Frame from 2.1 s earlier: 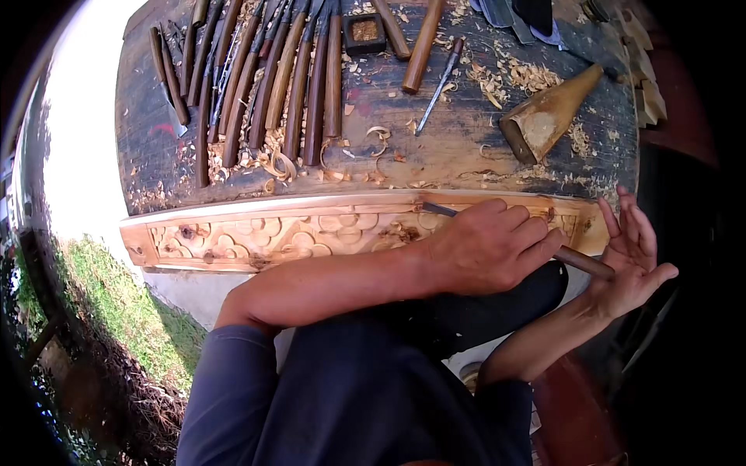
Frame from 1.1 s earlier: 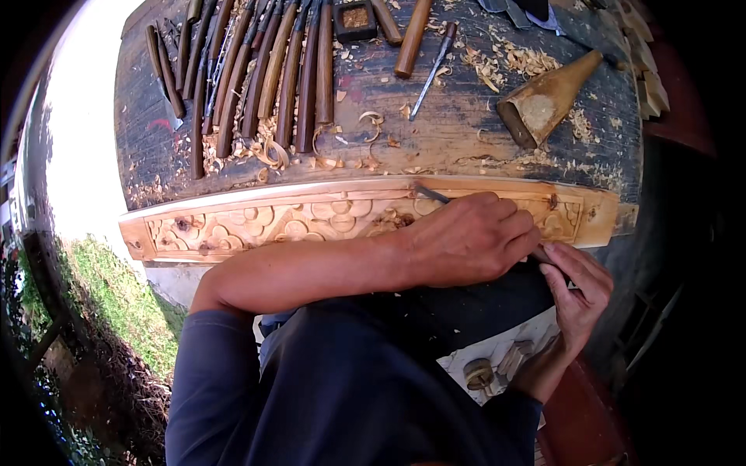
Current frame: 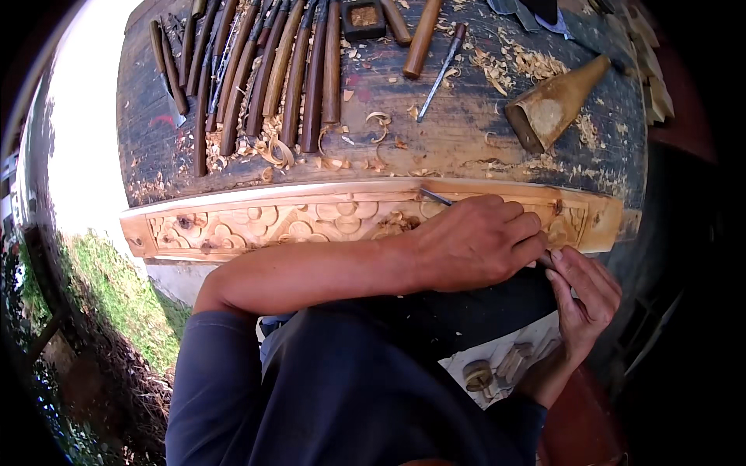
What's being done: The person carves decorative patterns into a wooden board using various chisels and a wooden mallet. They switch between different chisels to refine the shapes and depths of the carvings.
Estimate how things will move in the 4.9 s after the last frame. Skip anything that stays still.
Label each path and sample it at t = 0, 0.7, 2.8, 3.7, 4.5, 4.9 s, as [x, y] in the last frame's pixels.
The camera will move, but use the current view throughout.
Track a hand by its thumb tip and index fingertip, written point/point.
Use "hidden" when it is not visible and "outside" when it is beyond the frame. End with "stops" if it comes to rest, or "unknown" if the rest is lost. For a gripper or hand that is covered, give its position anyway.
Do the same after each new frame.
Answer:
flat chisel with dark wooden handle: [504, 234] [492, 229] [497, 11] [328, 226] [306, 228] [305, 227]
left hand: [521, 263]/[532, 243] [517, 263]/[520, 238] [370, 259]/[371, 250] [205, 271]/[251, 167] [191, 286]/[244, 211] [194, 282]/[242, 211]
right hand: [546, 273]/[559, 250] [537, 262]/[547, 241] [477, 5]/[475, 4] [293, 240]/[303, 210] [275, 233]/[293, 225] [274, 230]/[291, 222]

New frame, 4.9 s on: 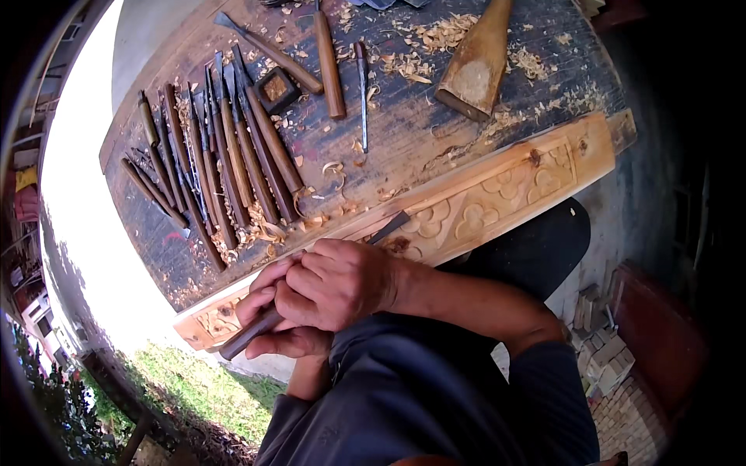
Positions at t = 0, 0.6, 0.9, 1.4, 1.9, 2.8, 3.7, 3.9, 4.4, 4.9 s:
left hand: [244, 356]/[260, 290] [236, 324]/[267, 262] [245, 345]/[263, 284] [245, 339]/[267, 280] [260, 348]/[263, 300] [251, 337]/[267, 278] [252, 325]/[271, 268] [258, 344]/[267, 288] [253, 334]/[269, 285] [249, 321]/[269, 272]

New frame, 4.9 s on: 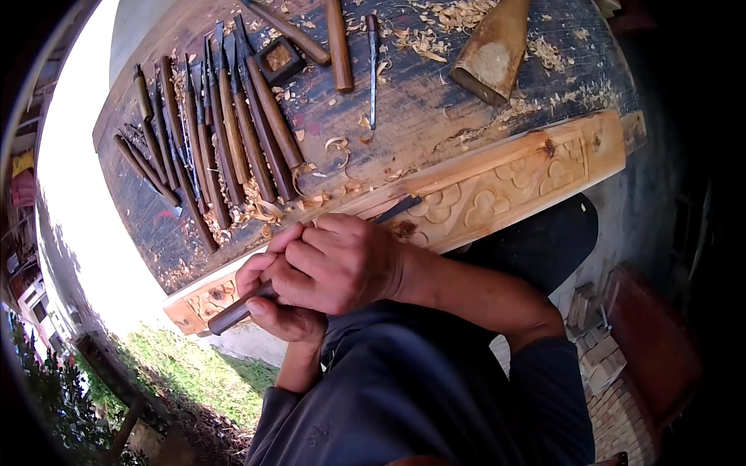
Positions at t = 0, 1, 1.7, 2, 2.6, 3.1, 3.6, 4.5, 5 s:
flat chisel with dark wooden handle: [314, 261] [311, 277] [311, 264] [312, 266] [311, 268] [311, 278] [308, 262] [309, 269] [310, 268]
left hand: [241, 307]/[264, 255] [246, 335]/[259, 278] [239, 311]/[264, 252] [240, 317]/[264, 254] [247, 327]/[264, 259] [259, 332]/[261, 270] [243, 315]/[269, 243] [252, 317]/[273, 252] [250, 317]/[274, 251]
right hand: [287, 272]/[302, 268] [289, 292]/[298, 281] [283, 276]/[298, 269] [283, 275]/[300, 270] [287, 281]/[302, 275] [282, 296]/[301, 283] [287, 270]/[298, 267] [291, 278]/[300, 272] [292, 272]/[298, 268]

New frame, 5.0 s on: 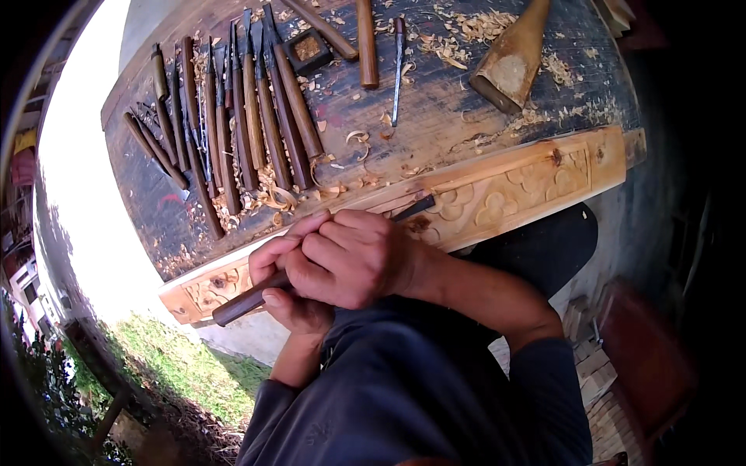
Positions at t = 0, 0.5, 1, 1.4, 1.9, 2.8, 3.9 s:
flat chisel with dark wooden handle: [323, 257] [325, 267] [325, 269] [323, 271] [326, 259] [322, 262] [326, 276]
left hand: [258, 304]/[285, 238] [266, 326]/[283, 250] [260, 324]/[280, 254] [267, 329]/[279, 259] [264, 300]/[287, 237] [264, 311]/[283, 242] [280, 320]/[289, 260]
right hand: [304, 260]/[311, 256] [298, 280]/[313, 267] [302, 274]/[312, 270] [296, 280]/[313, 275] [306, 266]/[316, 261] [301, 270]/[306, 262] [291, 297]/[306, 282]

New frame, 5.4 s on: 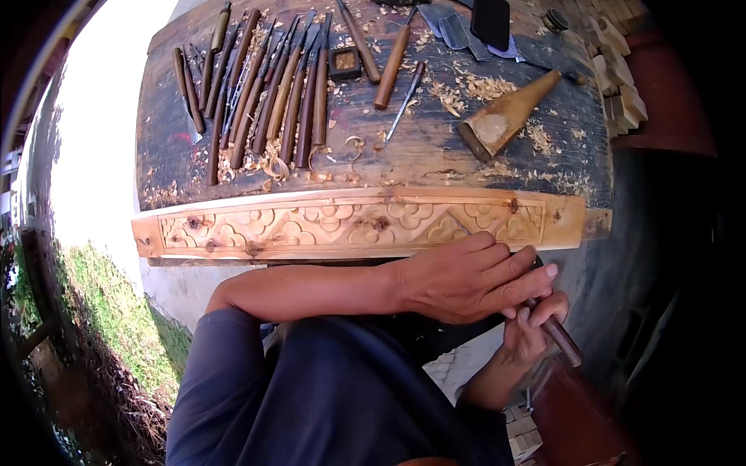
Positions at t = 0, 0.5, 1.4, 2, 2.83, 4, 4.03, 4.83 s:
flat chisel with dark wooden handle: [521, 296] [502, 254] [503, 237] [506, 215] [507, 208] [499, 198] [498, 199] [495, 211]
left hand: [511, 306]/[544, 267] [501, 265]/[515, 250] [517, 257]/[528, 227] [508, 228]/[528, 199] [507, 220]/[533, 186] [504, 209]/[521, 184] [503, 209]/[520, 184] [502, 220]/[519, 194]
right hand: [525, 319]/[536, 320] [544, 297]/[549, 272] [550, 264]/[547, 242] [558, 229]/[549, 208] [560, 215]/[551, 197] [651, 169]/[560, 144] [649, 167]/[558, 143] [545, 220]/[545, 197]

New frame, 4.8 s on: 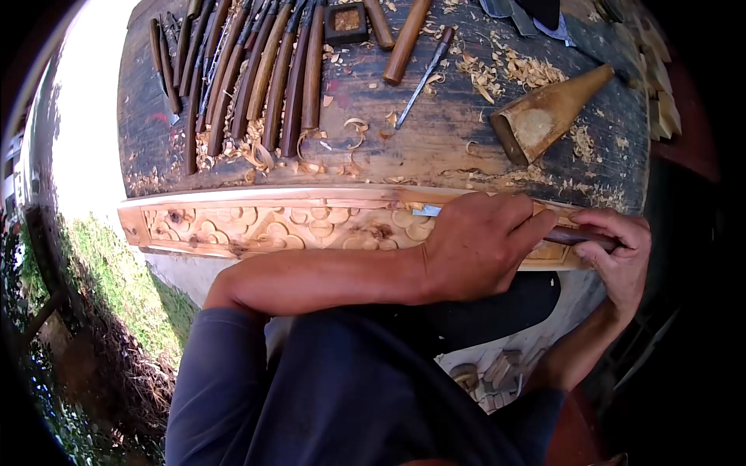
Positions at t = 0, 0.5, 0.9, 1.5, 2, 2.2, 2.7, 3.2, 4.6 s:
flat chisel with dark wooden handle: [520, 227] [524, 248] [524, 243] [521, 238] [527, 243] [528, 238] [527, 229] [521, 224] [513, 239]
left hand: [527, 240]/[552, 216] [527, 268]/[566, 239] [532, 266]/[560, 234] [524, 260]/[558, 233] [532, 265]/[566, 236] [537, 261]/[567, 229] [543, 249]/[560, 222] [530, 239]/[551, 217] [524, 261]/[555, 232]
right hand: [575, 250]/[579, 220] [575, 281]/[581, 250] [575, 273]/[574, 246] [571, 269]/[573, 245] [578, 272]/[578, 246] [582, 265]/[578, 239] [585, 249]/[579, 227] [573, 242]/[572, 223] [561, 278]/[571, 244]

